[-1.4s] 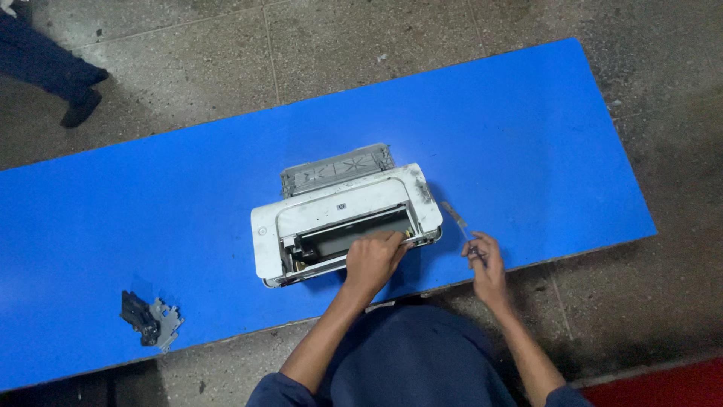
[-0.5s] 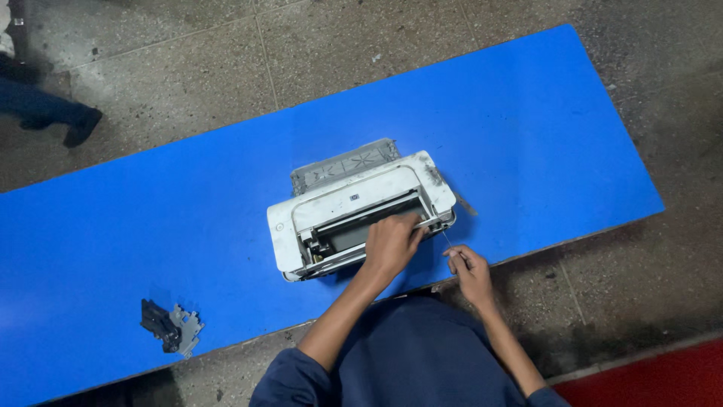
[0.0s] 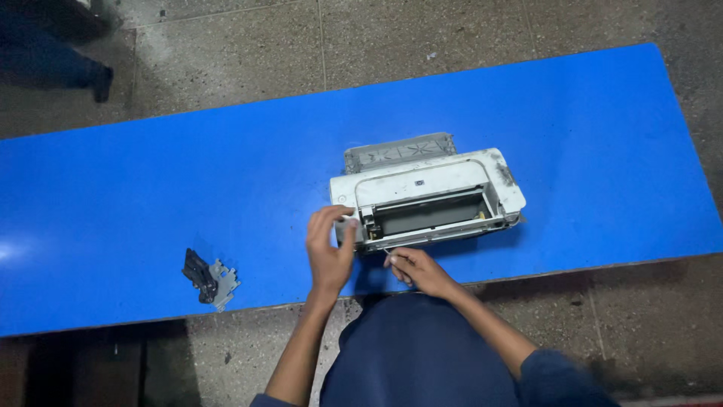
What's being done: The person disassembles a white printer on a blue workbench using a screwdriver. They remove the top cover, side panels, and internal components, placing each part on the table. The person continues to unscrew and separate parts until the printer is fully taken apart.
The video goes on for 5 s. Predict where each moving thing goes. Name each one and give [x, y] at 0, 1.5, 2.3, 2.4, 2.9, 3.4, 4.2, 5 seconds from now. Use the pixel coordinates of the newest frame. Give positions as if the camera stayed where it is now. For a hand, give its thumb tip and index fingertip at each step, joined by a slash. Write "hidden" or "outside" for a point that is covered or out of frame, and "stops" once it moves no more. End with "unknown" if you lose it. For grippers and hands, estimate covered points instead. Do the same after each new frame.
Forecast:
white printer: [425, 197] [430, 172] [420, 204] [418, 211] [414, 205] [403, 206] stops
purple-handled screwdriver: [394, 256] hidden [530, 220] stops
white printer front panel: [421, 189] [427, 169] [424, 256] [423, 264] [422, 247] [415, 246] [404, 276] [190, 244]
left hand: [355, 221]/[351, 212] [368, 180]/[338, 156] [365, 290]/[318, 253] [366, 297]/[322, 265] [368, 272]/[332, 251] [341, 252]/[333, 242] [330, 270]/[325, 257] [178, 298]/[167, 307]
right hand: [401, 265]/[396, 274] [487, 166]/[498, 141] [484, 279]/[520, 235] [484, 283]/[522, 242] [471, 259]/[510, 233] [497, 240]/[495, 236] [492, 266]/[488, 265] [410, 330]/[406, 317]

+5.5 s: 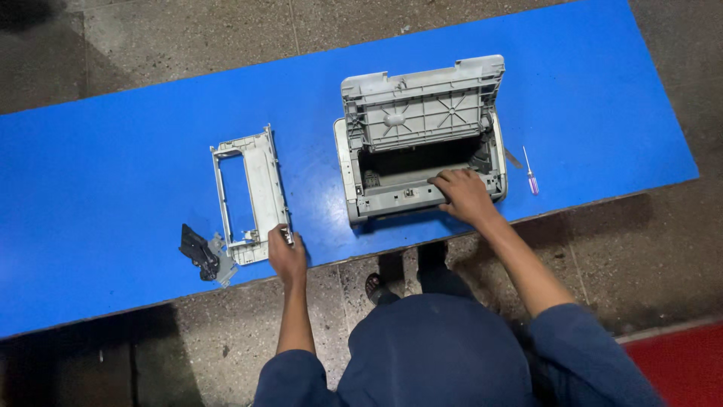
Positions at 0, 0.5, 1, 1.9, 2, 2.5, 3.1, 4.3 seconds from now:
white printer: [421, 153] [429, 153] [428, 137] [406, 148] [395, 152] [399, 134] [398, 128] [393, 143]
left hand: [296, 234]/[284, 228] [365, 185]/[325, 156] [406, 188]/[370, 177] [471, 214]/[416, 215] [506, 218]/[447, 208] [524, 199]/[483, 166] [417, 240]/[393, 219] [388, 158]/[352, 162]
right hand: [444, 219]/[434, 190] [462, 198]/[444, 180] [477, 138]/[460, 140] [458, 166]/[451, 126] [451, 151]/[430, 120] [454, 108]/[442, 95] [472, 225]/[469, 215] [456, 132]/[470, 116]

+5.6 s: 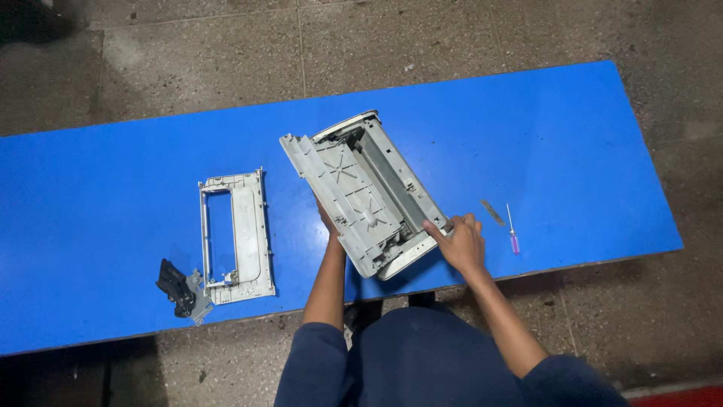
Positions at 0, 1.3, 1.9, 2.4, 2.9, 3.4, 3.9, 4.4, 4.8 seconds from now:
white printer: [368, 196] [366, 196] [373, 193] [395, 177] [405, 227] [405, 230] [404, 229] [410, 230] [388, 211]
purple-handled screwdriver: [512, 232] [512, 232] [506, 227] [520, 255] [527, 234] [532, 245] [497, 254] [551, 255] [510, 228]
left hand: [331, 189]/[322, 179] [340, 181]/[323, 171] [372, 237]/[375, 218] [439, 215]/[436, 192] [459, 228]/[427, 204] [455, 222]/[424, 201] [461, 225]/[430, 199] [465, 232]/[430, 204] [419, 252]/[416, 217]
right hand: [425, 229]/[450, 234] [438, 254]/[430, 242] [510, 239]/[514, 230] [512, 258]/[511, 250] [517, 238]/[540, 224] [523, 240]/[545, 234] [473, 256]/[473, 251] [540, 244]/[550, 237] [502, 238]/[502, 220]

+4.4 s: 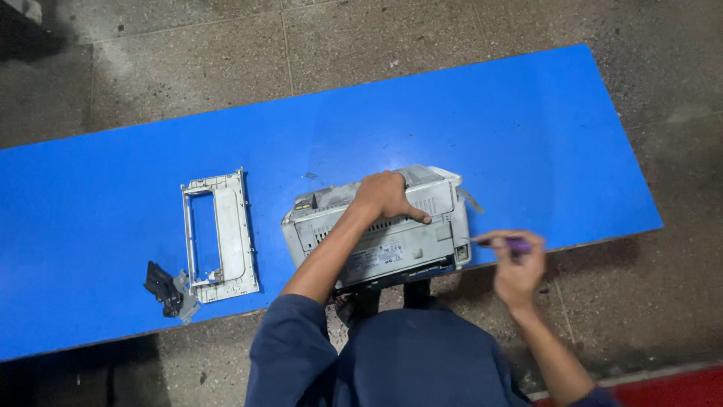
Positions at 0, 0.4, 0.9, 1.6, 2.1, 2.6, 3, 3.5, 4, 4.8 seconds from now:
white printer: [376, 226] [358, 208] [347, 185] [333, 191] [325, 190] [327, 194] [323, 194] [333, 194] [337, 189] [317, 175]
purple-handled screwdriver: [503, 243] [481, 218] [445, 202] [445, 202] [445, 202] [445, 202] [445, 202] [445, 202] [432, 192] [381, 194]
left hand: [428, 225]/[396, 199] [390, 247]/[385, 212] [386, 234]/[369, 203] [330, 204]/[277, 208] [276, 193]/[253, 190] [280, 195]/[250, 199] [277, 194]/[256, 194] [287, 181]/[245, 184] [291, 176]/[255, 169] [285, 198]/[245, 180]
right hand: [499, 233]/[510, 226] [478, 228]/[478, 211] [436, 187]/[437, 170] [371, 245]/[372, 239] [397, 234]/[378, 222] [398, 224]/[391, 221] [395, 219]/[396, 219] [397, 231]/[395, 232] [432, 203]/[423, 189] [386, 190]/[379, 173]

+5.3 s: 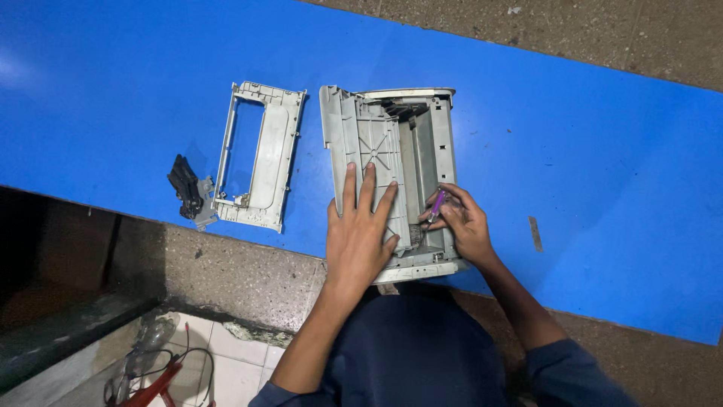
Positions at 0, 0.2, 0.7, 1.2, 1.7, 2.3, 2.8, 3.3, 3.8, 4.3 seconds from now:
white printer: [393, 184] [393, 183] [398, 181] [398, 180] [397, 182] [399, 193] [399, 192] [397, 194] [388, 197] [403, 235]
purple-handled screwdriver: [435, 209] [436, 207] [437, 206] [439, 205] [428, 209] [438, 285] [505, 215] [465, 242] [465, 242] hidden
left hand: [395, 243]/[393, 182] [396, 243]/[394, 182] [399, 240]/[397, 182] [400, 237]/[396, 182] [397, 236]/[392, 181] [399, 239]/[394, 184] [334, 268]/[323, 255] [376, 280]/[356, 262] [366, 263]/[353, 228] [378, 298]/[366, 254]
right hand: [444, 207]/[439, 183] [444, 205]/[440, 182] [447, 200]/[440, 180] [446, 196]/[440, 175] [428, 214]/[422, 193] [449, 285]/[448, 283] [491, 203]/[502, 187] [424, 277]/[430, 255] [427, 272]/[424, 263] [426, 310]/[425, 304]

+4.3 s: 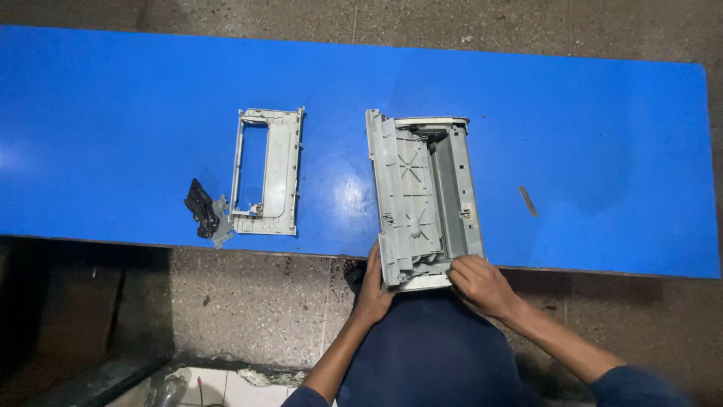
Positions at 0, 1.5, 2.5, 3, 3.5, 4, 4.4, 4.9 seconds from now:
white printer: [425, 201] [451, 128] [466, 121] [460, 123] [462, 114] [468, 116] [467, 115] [468, 107]
purple-handled screwdriver: hidden [464, 221] [443, 197] [452, 195] [464, 186] [439, 190] [443, 191] [449, 183]
left hand: [408, 277]/[388, 241] [472, 86]/[448, 67] [417, 186]/[396, 160] [410, 192]/[404, 179] [417, 191]/[413, 177] [419, 192]/[415, 183] stops
right hand: [455, 280]/[453, 273] [456, 232]/[454, 225] [439, 194]/[435, 194] [444, 187]/[437, 192] [452, 201]/[444, 201] [440, 188]/[435, 189] [433, 190]/[425, 194] [444, 205]/[439, 205]

